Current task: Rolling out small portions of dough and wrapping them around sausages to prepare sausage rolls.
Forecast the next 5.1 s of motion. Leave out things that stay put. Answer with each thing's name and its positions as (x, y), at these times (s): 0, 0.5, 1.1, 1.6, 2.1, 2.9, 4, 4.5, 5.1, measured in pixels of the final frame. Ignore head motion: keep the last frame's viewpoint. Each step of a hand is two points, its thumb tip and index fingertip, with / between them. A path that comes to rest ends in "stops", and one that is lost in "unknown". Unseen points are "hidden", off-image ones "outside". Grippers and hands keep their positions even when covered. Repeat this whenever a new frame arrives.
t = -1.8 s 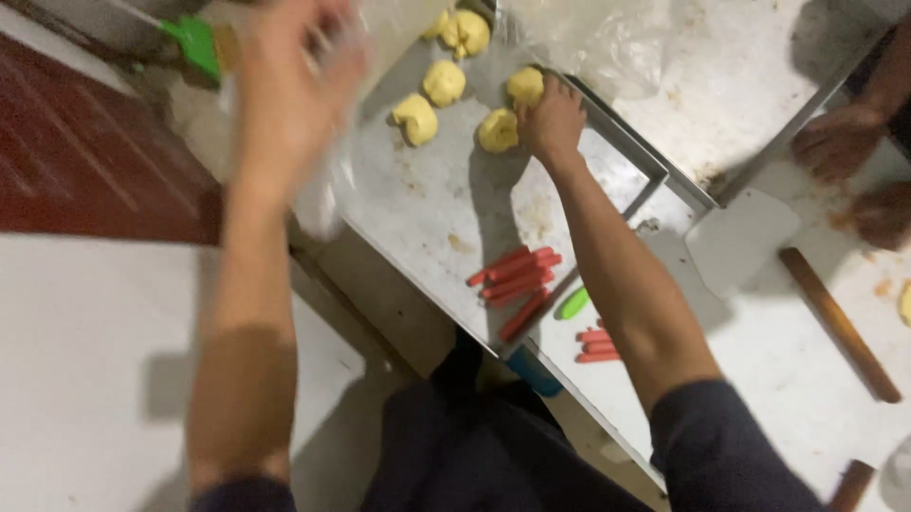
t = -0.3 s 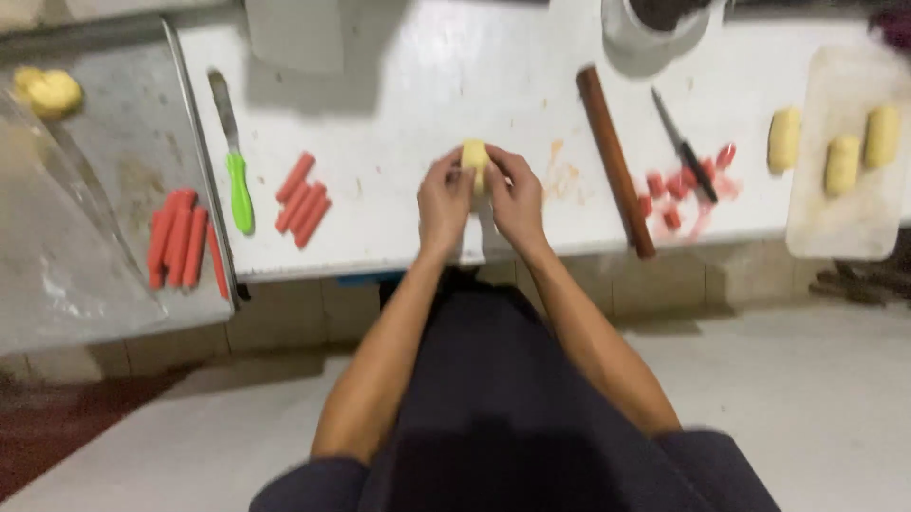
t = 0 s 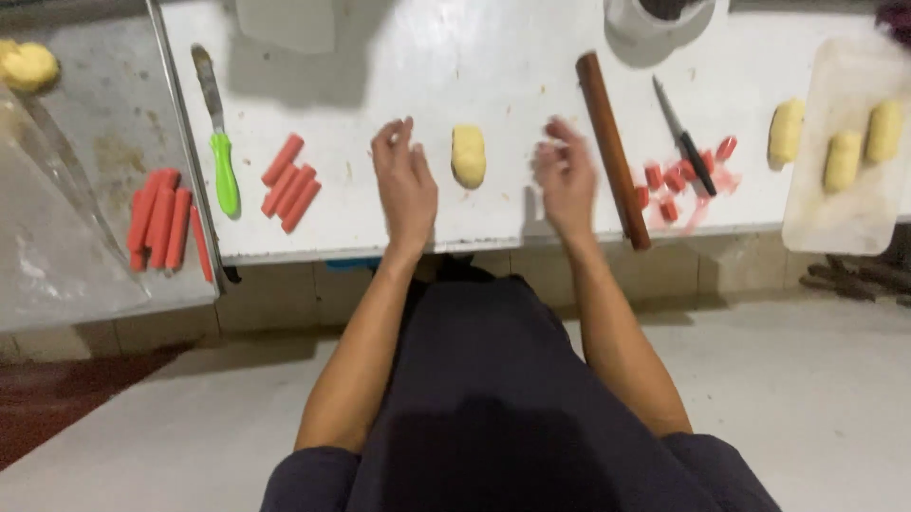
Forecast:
yellow dough portion: (468, 155) (468, 155) (468, 155) (468, 155) (468, 155) (463, 131) (457, 257) (432, 146) (437, 163)
wooden rolling pin: (612, 149) (541, 142) (473, 97) (474, 94) (486, 170) (582, 140) (604, 140) stops
left hand: (426, 160)/(420, 135) (471, 179)/(458, 126) (429, 64)/(398, 27) (436, 110)/(410, 66) (451, 136)/(418, 99) (508, 205)/(487, 163) (428, 242)/(433, 227) (402, 192)/(400, 188) (423, 251)/(430, 224)
right hand: (546, 162)/(551, 134) (570, 183)/(572, 162) (481, 70)/(484, 21) (496, 101)/(497, 61) (493, 138)/(500, 97) (581, 200)/(595, 173) (486, 246)/(483, 232) (452, 192)/(453, 186) (427, 259)/(420, 220)

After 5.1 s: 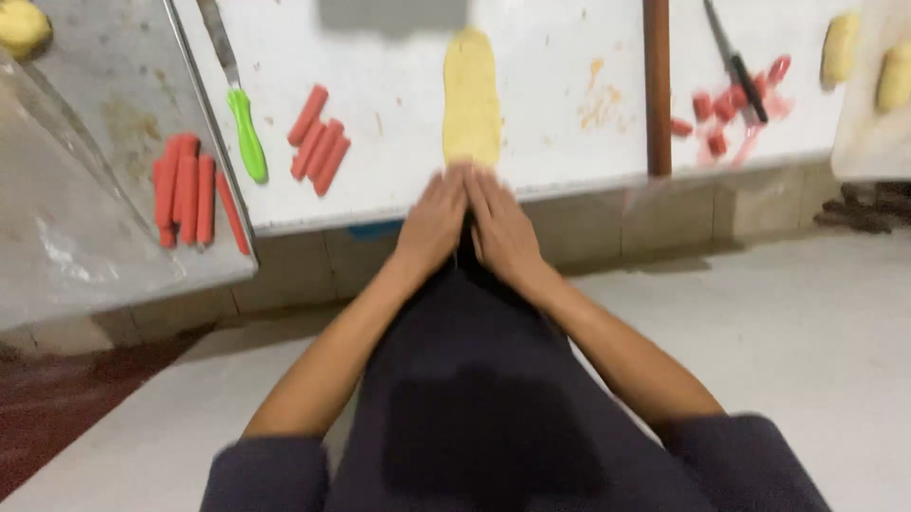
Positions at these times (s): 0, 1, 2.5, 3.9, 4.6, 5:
yellow dough portion: (471, 102) (462, 90) (471, 118) (453, 86) (463, 126) (472, 170)
red sausage: (306, 115) (306, 115) (462, 59) hidden hidden hidden
left hand: (468, 198)/(475, 168) (479, 61)/(450, 9) (455, 71)/(457, 40) (460, 130)/(461, 113) (474, 162)/(471, 137) (472, 197)/(470, 175)
right hand: (472, 207)/(466, 164) (498, 2)/outside (480, 53)/(471, 27) (474, 126)/(464, 108) (482, 155)/(473, 138) (482, 193)/(477, 180)

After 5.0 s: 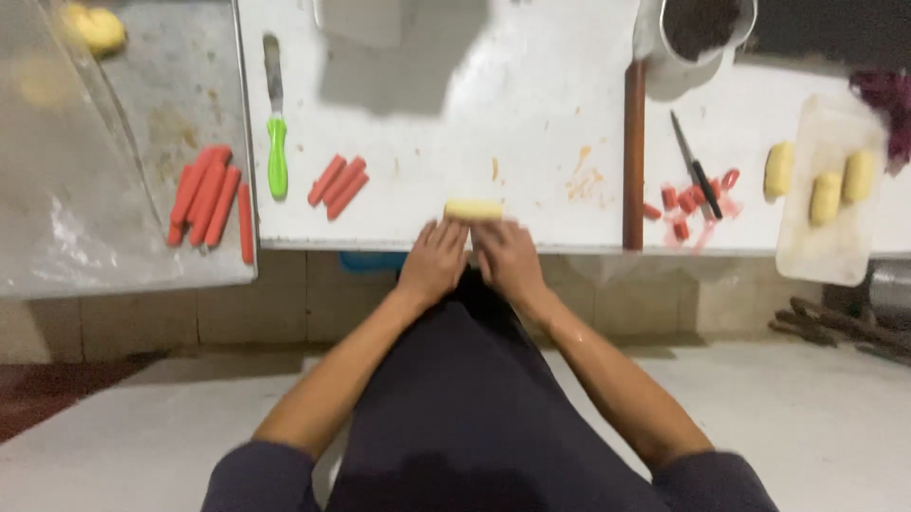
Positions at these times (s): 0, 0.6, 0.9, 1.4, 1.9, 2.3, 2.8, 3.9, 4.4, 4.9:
yellow dough portion: (473, 209) (452, 246) (677, 183) (811, 141) stops
yellow dough portion: hidden hidden hidden hidden (2, 75) (2, 75) hidden (453, 159) (474, 165) (472, 155)
wooden rolling pin: (633, 154) (633, 154) (633, 154) (633, 154) (633, 154) (633, 154) (633, 154) (633, 154) (600, 147) (612, 117)
clear plastic sheet: (71, 164) (71, 164) (71, 164) (71, 164) (71, 164) outside outside (84, 143) stops
small red sausage offcut: (651, 212) (651, 212) (651, 212) (651, 212) (651, 212) (651, 212) (651, 212) (651, 212) (623, 193) (594, 174)
left hand: (468, 234)/(469, 215) (453, 251)/(448, 213) (503, 166)/(498, 151) (374, 205)/(368, 194) (176, 185)/(165, 179) outside (67, 76)/(45, 85) (445, 164)/(434, 149) (506, 190)/(489, 150) (435, 175)/(431, 138)
right hand: (478, 232)/(475, 220) (460, 251)/(458, 237) (707, 204)/(681, 191) (721, 141)/(722, 126) (350, 252)/(341, 234) (357, 238)/(358, 222) (354, 251)/(358, 238) (483, 156)/(486, 139) (595, 184)/(616, 172) (607, 161)/(639, 134)

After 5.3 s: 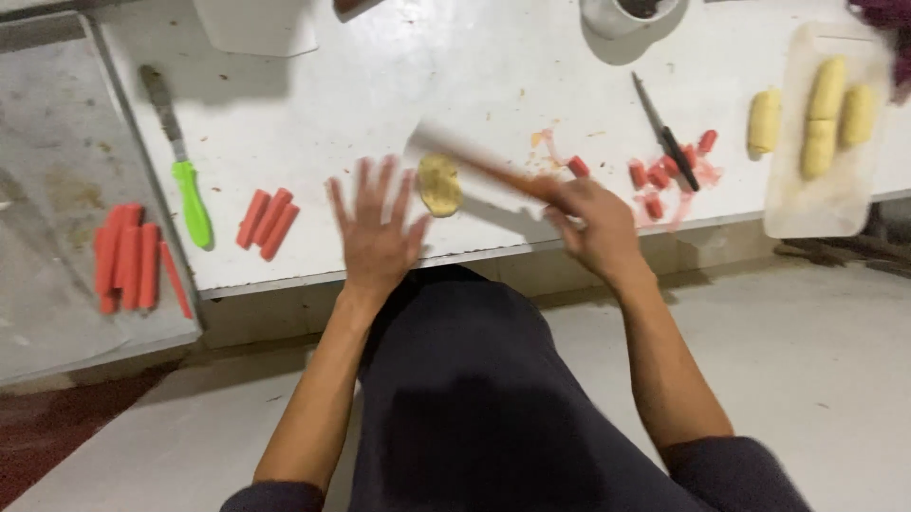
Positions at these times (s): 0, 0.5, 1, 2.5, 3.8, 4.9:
yellow dough portion: (438, 185) (438, 185) (438, 185) (438, 185) (437, 199) (410, 189)
wooden rolling pin: (498, 171) (432, 125) (422, 108) (456, 248) (554, 98) (554, 98)
left hand: (425, 211)/(408, 168) (400, 111)/(373, 71) (398, 126)/(364, 82) (409, 250)/(397, 234) (416, 139)/(414, 140) (394, 234)/(390, 224)
right hand: (547, 206)/(542, 181) (464, 102)/(459, 66) (463, 127)/(459, 77) (487, 235)/(483, 217) (446, 130)/(450, 116) (445, 225)/(446, 217)

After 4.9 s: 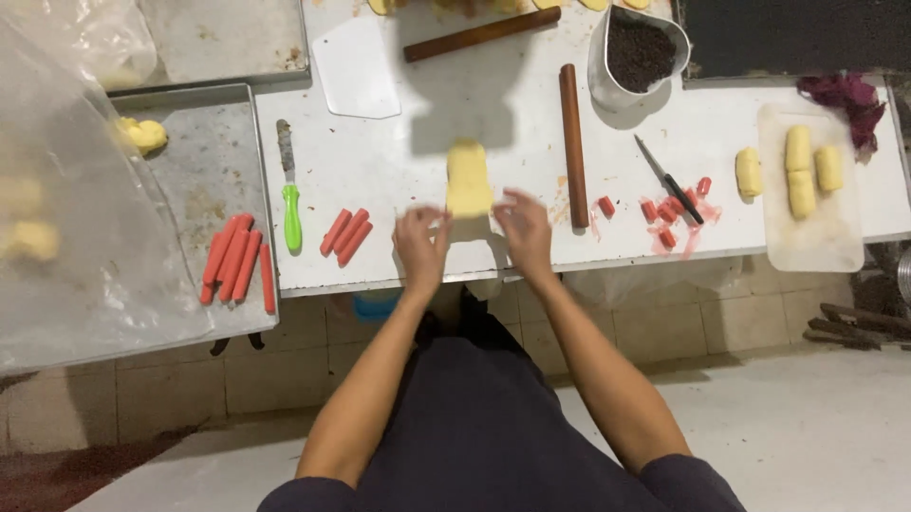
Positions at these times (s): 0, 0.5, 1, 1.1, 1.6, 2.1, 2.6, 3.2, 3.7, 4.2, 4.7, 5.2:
yellow dough portion: (468, 179) (464, 183) (466, 187) (463, 188) (460, 184) (459, 171) (459, 171) (467, 200) (465, 180) (466, 203) (457, 186) (459, 198)
red sausage: (350, 230) (350, 230) (350, 230) (350, 230) (350, 230) (348, 229) (471, 201) (464, 169) (465, 165) hidden hidden hidden
left hand: (450, 221)/(448, 213) (470, 273)/(470, 251) (454, 184)/(448, 184) (452, 160)/(441, 150) (473, 158)/(455, 131) (349, 235)/(330, 230) (462, 201)/(461, 186) (457, 161)/(454, 147) (459, 184)/(460, 162) (467, 184)/(462, 179) (460, 214)/(459, 197) (464, 223)/(460, 205)
right hand: (492, 213)/(493, 205) (470, 268)/(469, 239) (489, 194)/(492, 190) (479, 163)/(487, 144) (484, 124)/(484, 110) (417, 171)/(417, 147) (476, 193)/(472, 180) (472, 155)/(471, 147) (468, 181)/(464, 164) (470, 185)/(466, 175) (470, 217)/(461, 195) (474, 223)/(466, 206)

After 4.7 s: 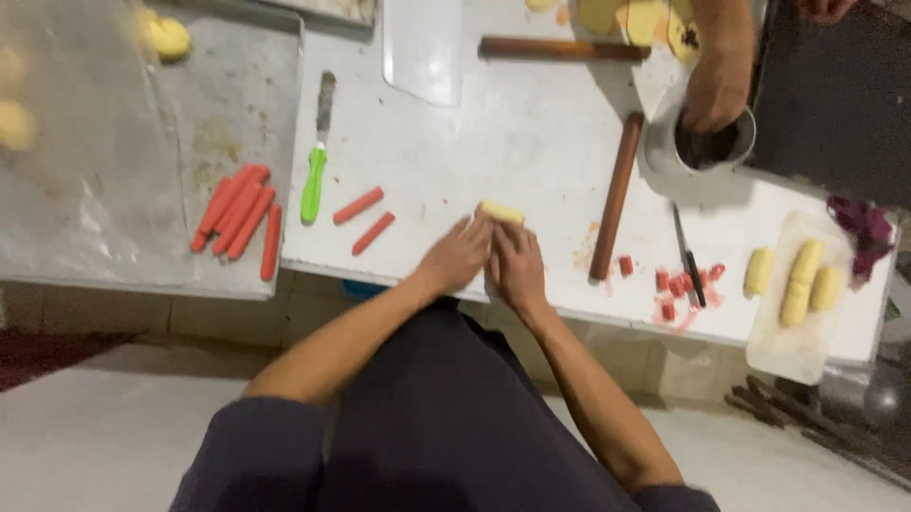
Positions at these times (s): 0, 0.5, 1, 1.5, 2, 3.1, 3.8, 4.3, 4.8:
yellow dough portion: (500, 213) (499, 229) (495, 251) (468, 267) outside hidden hidden (809, 312) (809, 312)
yellow dough portion: hidden hidden hidden hidden hidden outside (132, 71) (443, 230) (481, 221)
left hand: (489, 235)/(493, 217) (492, 247)/(493, 228) (478, 283)/(483, 259) (456, 282)/(466, 253) (475, 259)/(473, 241) outside (155, 107)/(119, 62) (431, 228)/(421, 200) (457, 217)/(456, 203)
right hand: (496, 238)/(495, 215) (499, 246)/(497, 228) (487, 279)/(488, 269) (470, 283)/(466, 261) (859, 349)/(869, 340) (158, 216)/(157, 202) (322, 234)/(324, 218) (485, 242)/(484, 239) (516, 219)/(519, 208)

